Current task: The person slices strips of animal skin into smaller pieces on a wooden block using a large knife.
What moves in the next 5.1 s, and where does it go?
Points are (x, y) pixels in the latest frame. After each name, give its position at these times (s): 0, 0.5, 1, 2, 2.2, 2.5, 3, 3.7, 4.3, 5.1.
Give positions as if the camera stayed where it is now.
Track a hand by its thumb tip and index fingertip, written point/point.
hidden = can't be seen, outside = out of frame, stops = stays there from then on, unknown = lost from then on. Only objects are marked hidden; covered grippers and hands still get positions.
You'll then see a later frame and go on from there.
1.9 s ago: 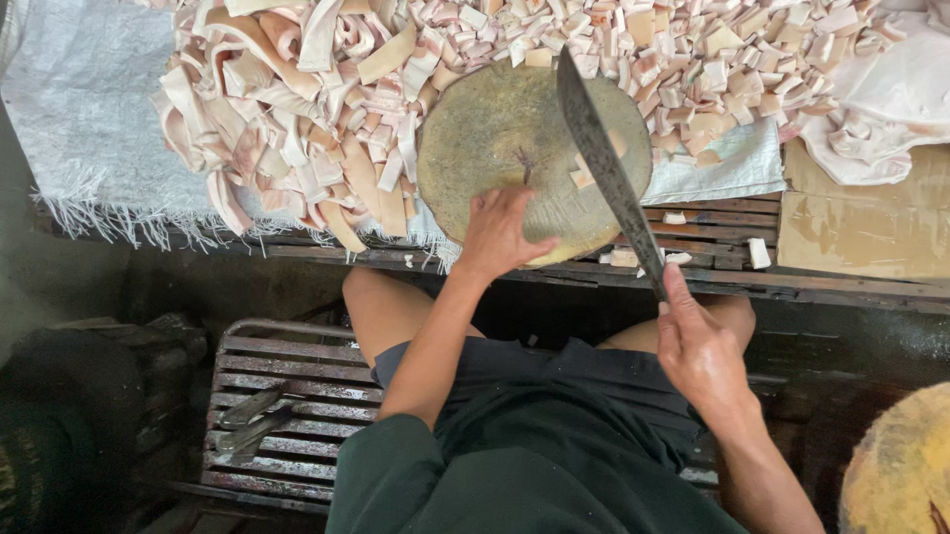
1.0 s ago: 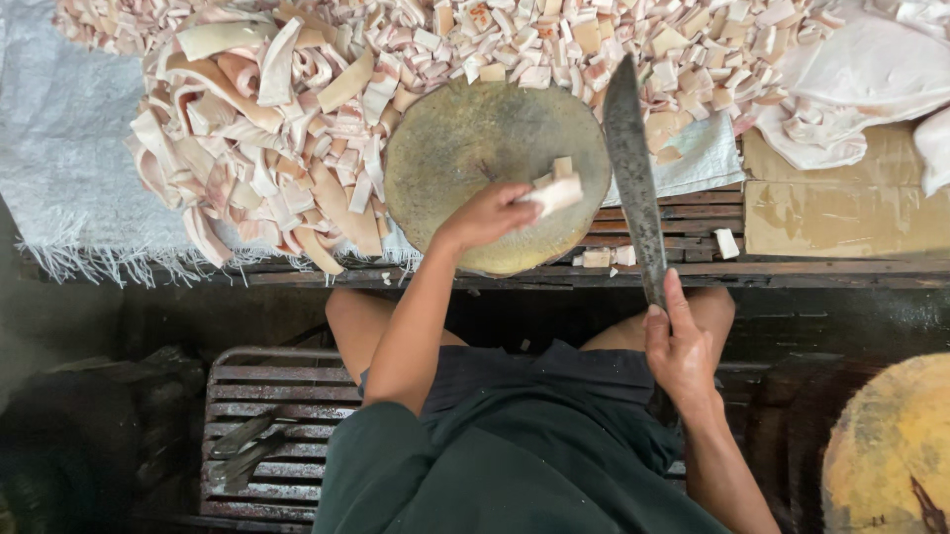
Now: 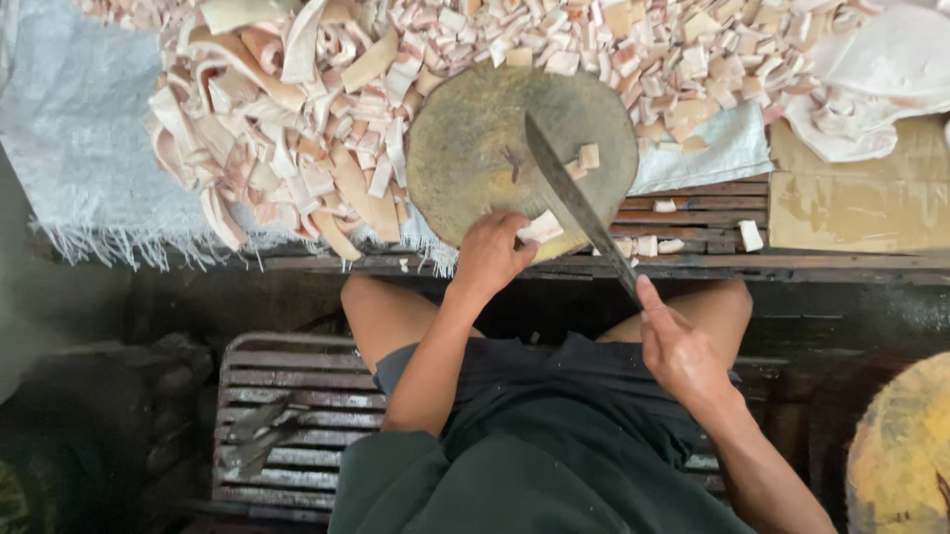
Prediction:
large machete knife: (592, 225) (568, 244) (552, 244) (694, 192) (696, 204) (651, 215) (612, 219) (647, 194) (651, 194) (655, 185)
narrow white skin strip: hidden hidden hidden hidden (471, 99) (578, 212) (564, 212) (555, 216) (547, 217) hidden
left hand: (534, 245)/(525, 227) (530, 243)/(519, 226) (525, 249)/(514, 225) (389, 78)/(380, 58) (466, 107)/(471, 83) (546, 226)/(556, 213) (542, 231)/(540, 217) (544, 229)/(541, 209) (541, 234)/(530, 217) (338, 88)/(310, 52)
right hand: (645, 322)/(644, 277) (624, 331)/(617, 288) (614, 332)/(604, 289) (697, 260)/(715, 219) (698, 276)/(715, 233) (671, 295)/(686, 253) (652, 309)/(655, 266) (670, 306)/(690, 263) (666, 308)/(691, 275) (680, 267)/(686, 225)

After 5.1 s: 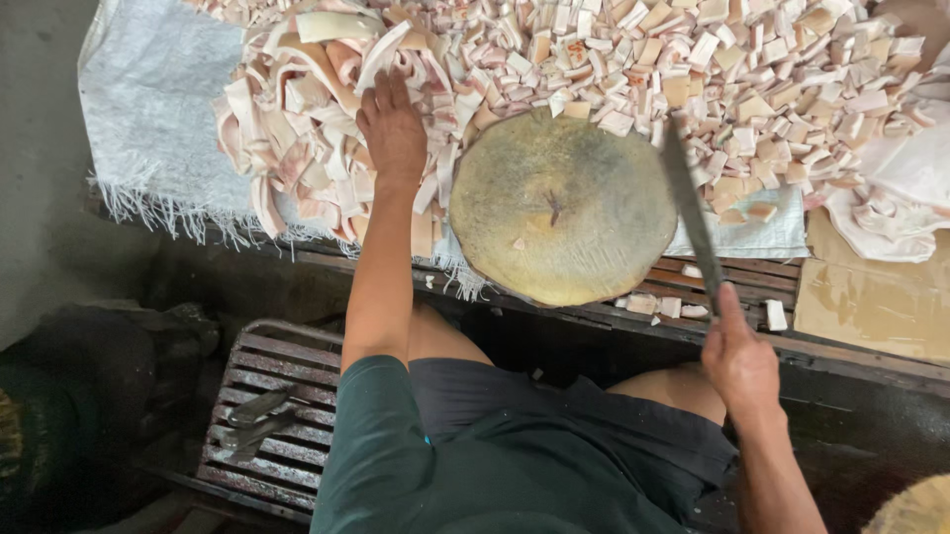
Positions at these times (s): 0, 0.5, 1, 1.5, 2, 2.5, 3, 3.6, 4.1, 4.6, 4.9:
large machete knife: (701, 240) (717, 266) (675, 247) (669, 254) (675, 252) (666, 253) (665, 249) (632, 253) (625, 244) (608, 282) (708, 215)
curved white skin strip: (377, 59) (417, 69) (608, 253) (600, 251) (593, 258) (588, 256) (583, 254) (578, 248) (578, 248) hidden hidden
thick cream skin strip: (335, 27) (335, 27) (335, 27) (335, 27) (335, 27) (335, 27) (335, 27) (378, 42) (409, 53) (479, 143) (490, 152)
left hand: (413, 104)/(394, 69) (425, 83)/(417, 60) (579, 255)/(577, 244) (577, 270)/(574, 247) (581, 268)/(575, 244) (583, 265)/(576, 242) (582, 267)/(570, 245) (508, 146)/(454, 92) (437, 80)/(394, 36) (479, 164)/(465, 122) (487, 174)/(470, 130)
right hand: (714, 324)/(726, 284) (716, 329)/(735, 294) (691, 347)/(711, 306) (694, 358)/(710, 317) (694, 352)/(712, 315) (688, 363)/(705, 324) (685, 360)/(707, 325) (664, 351)/(674, 307) (650, 324)/(660, 288) (666, 355)/(658, 315) (727, 295)/(734, 252)

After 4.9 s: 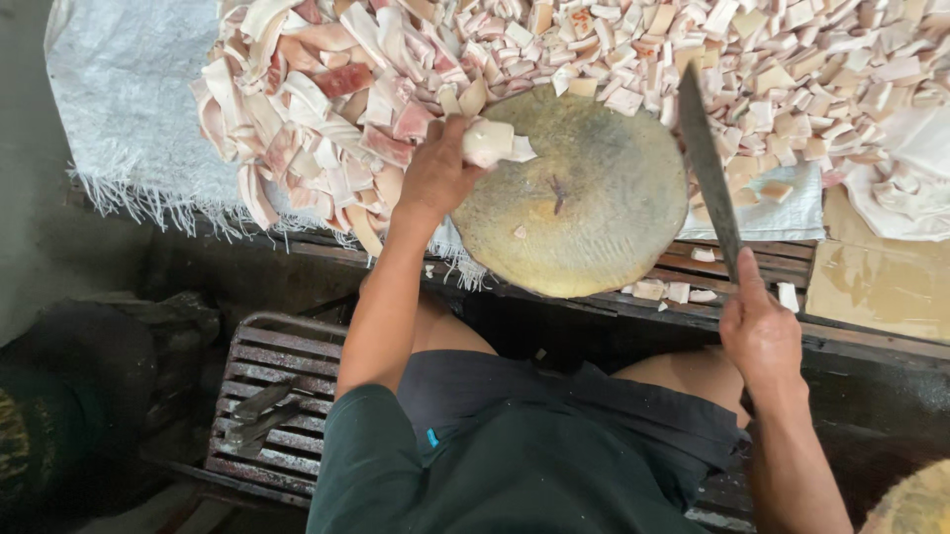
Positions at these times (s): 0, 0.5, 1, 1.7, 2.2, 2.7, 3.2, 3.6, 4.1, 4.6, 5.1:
large machete knife: (718, 208) (704, 278) (681, 263) (730, 251) (710, 253) (679, 255) (671, 266) (797, 264) (787, 276) (719, 249) (673, 264)
thick cream skin strip: (487, 142) (519, 171) (625, 246) (613, 251) (603, 248) (599, 253) hidden hidden hidden hidden hidden
short white skin piece: hidden hidden hidden hidden hidden hidden hidden (708, 170) (720, 184) (600, 258) (591, 257)
left hand: (483, 165)/(465, 117) (524, 149)/(508, 121) (592, 269)/(590, 225) (579, 265)/(577, 244) (584, 261)/(580, 233) (580, 269)/(569, 244) (581, 261)/(569, 214) (701, 195)/(720, 168) (692, 201)/(709, 197) (582, 281)/(581, 262) (583, 279)/(574, 257)
right hand: (736, 293)/(745, 248) (699, 337)/(720, 300) (690, 347)/(711, 306) (712, 368)/(742, 338) (706, 365)/(741, 338) (689, 378)/(713, 343) (695, 376)/(714, 334) (769, 367)/(807, 331) (757, 366)/(792, 333) (719, 369)/(756, 336) (691, 383)/(709, 343)

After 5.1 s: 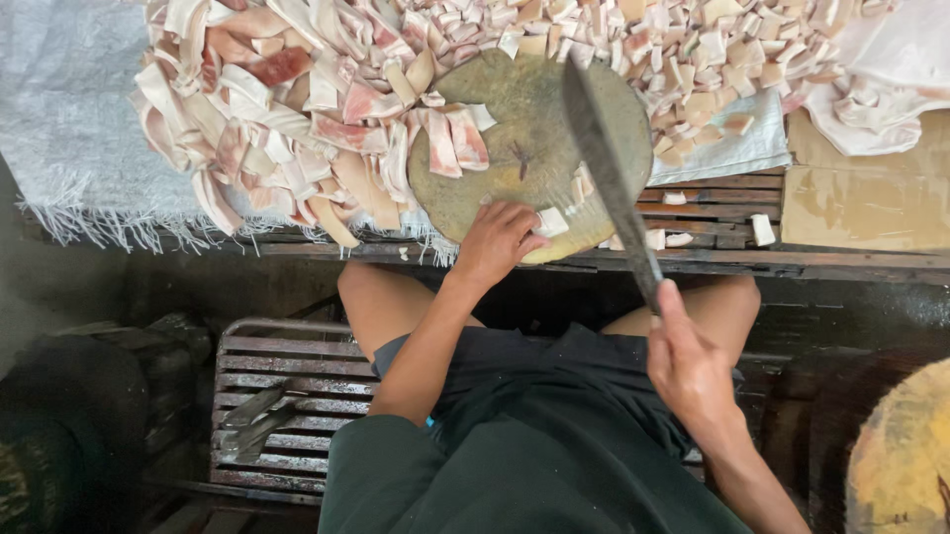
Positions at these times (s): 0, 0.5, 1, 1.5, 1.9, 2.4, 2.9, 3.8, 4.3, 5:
large machete knife: (625, 215) (595, 241) (689, 179) (659, 225) (642, 216) (585, 214) (632, 201) (690, 208) (667, 201) (679, 214)
narrow pink skin strip: (441, 144) (441, 144) (441, 140) (580, 199) (545, 214) (546, 215) (565, 219) (565, 222) (562, 223) (578, 213)
wide pink and tan skin piece: (468, 139) (468, 139) (466, 150) (588, 187) (610, 129) (610, 129) (610, 129) (610, 129) (610, 129) (601, 123)
left hand: (544, 246)/(533, 225) (528, 239)/(521, 213) (445, 155)/(427, 131) (578, 196)/(585, 176) (541, 214)/(543, 200) (538, 216)/(537, 201) (557, 216)/(557, 203) (560, 251)/(551, 219) (561, 249)/(551, 221) (609, 136)/(581, 132)
right hand: (659, 330)/(669, 287) (643, 342)/(644, 294) (704, 266)/(711, 222) (669, 299)/(687, 258) (665, 301)/(679, 259) (631, 307)/(629, 262) (651, 279)/(659, 236) (687, 322)/(710, 286) (680, 324)/(699, 289) (679, 294)/(697, 252)

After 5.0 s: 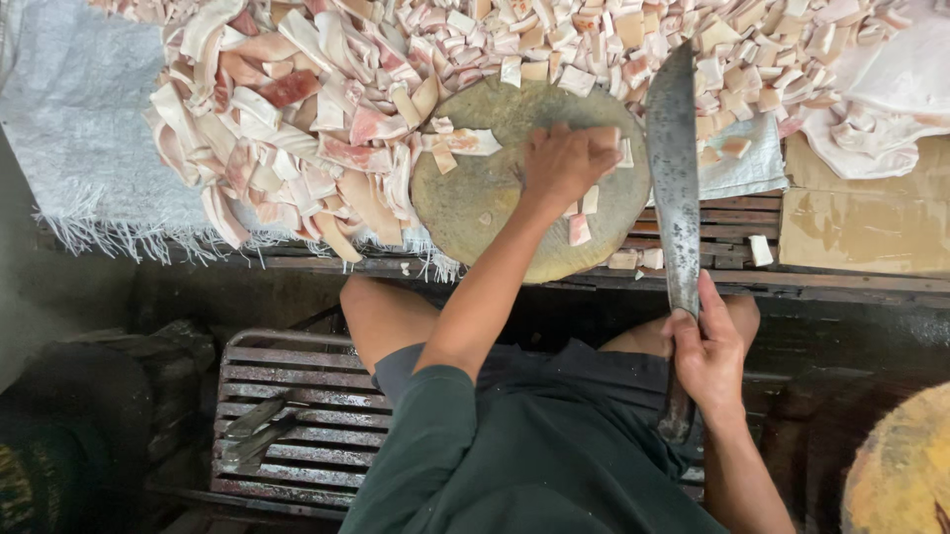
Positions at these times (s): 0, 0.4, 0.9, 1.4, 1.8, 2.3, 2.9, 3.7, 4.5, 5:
large machete knife: (680, 234) (646, 265) (650, 218) (617, 229) (701, 224) (666, 220) (596, 271) (668, 200) (611, 251) (596, 253)
wide pink and tan skin piece: (603, 142) (543, 79) (577, 235) (568, 233) (564, 233) (552, 237) hidden hidden hidden hidden
white skin strip with pink patch: (468, 142) (468, 142) (468, 142) (468, 142) (468, 142) (468, 142) (486, 140) (534, 161) (571, 234) (558, 239)
left hand: (612, 154)/(584, 149) (549, 101)/(542, 101) (558, 244)/(585, 219) (559, 255)/(551, 220) (563, 251)/(555, 216) (552, 256)/(539, 231) (469, 144)/(468, 115) (529, 167)/(532, 154) (561, 249)/(559, 225) (542, 251)/(536, 236)
right hand: (679, 315)/(698, 273) (680, 352)/(695, 309) (676, 301)/(686, 261) (666, 335)/(689, 309) (692, 340)/(716, 311) (677, 348)/(700, 310) (664, 346)/(660, 303) (695, 288)/(698, 251) (662, 340)/(658, 300) (649, 348)/(645, 298)

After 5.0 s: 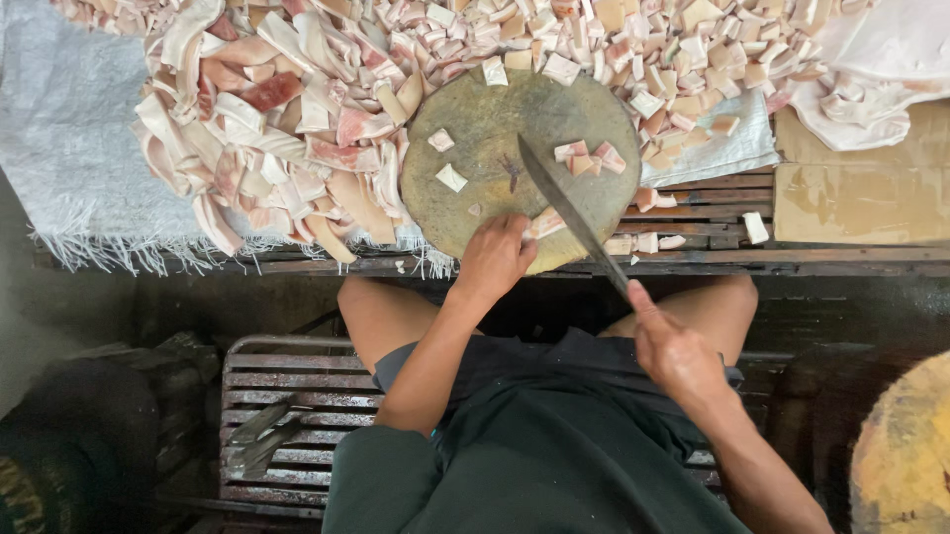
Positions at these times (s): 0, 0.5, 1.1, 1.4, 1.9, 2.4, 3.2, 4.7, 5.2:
large machete knife: (586, 237) (586, 221) (665, 174) (656, 205) (637, 227) (613, 217) (678, 201) (571, 234) (572, 271)
long pale pink skin strip: (387, 179) (387, 179) (374, 165) (376, 155) (565, 220) (559, 224) (551, 221) (530, 231) (542, 219)
left hand: (533, 239)/(526, 224) (533, 237)/(526, 223) (397, 166)/(377, 147) (391, 161)/(387, 149) (522, 250)/(528, 239) (527, 253)/(524, 231) (530, 247)/(524, 227) (528, 250)/(512, 230) (469, 205)/(426, 155)
right hand: (645, 329)/(637, 279) (640, 324)/(635, 281) (688, 259)/(693, 218) (680, 280)/(686, 241) (661, 310)/(675, 270) (665, 307)/(672, 270) (679, 311)/(701, 275) (626, 328)/(628, 286) (646, 344)/(634, 302)

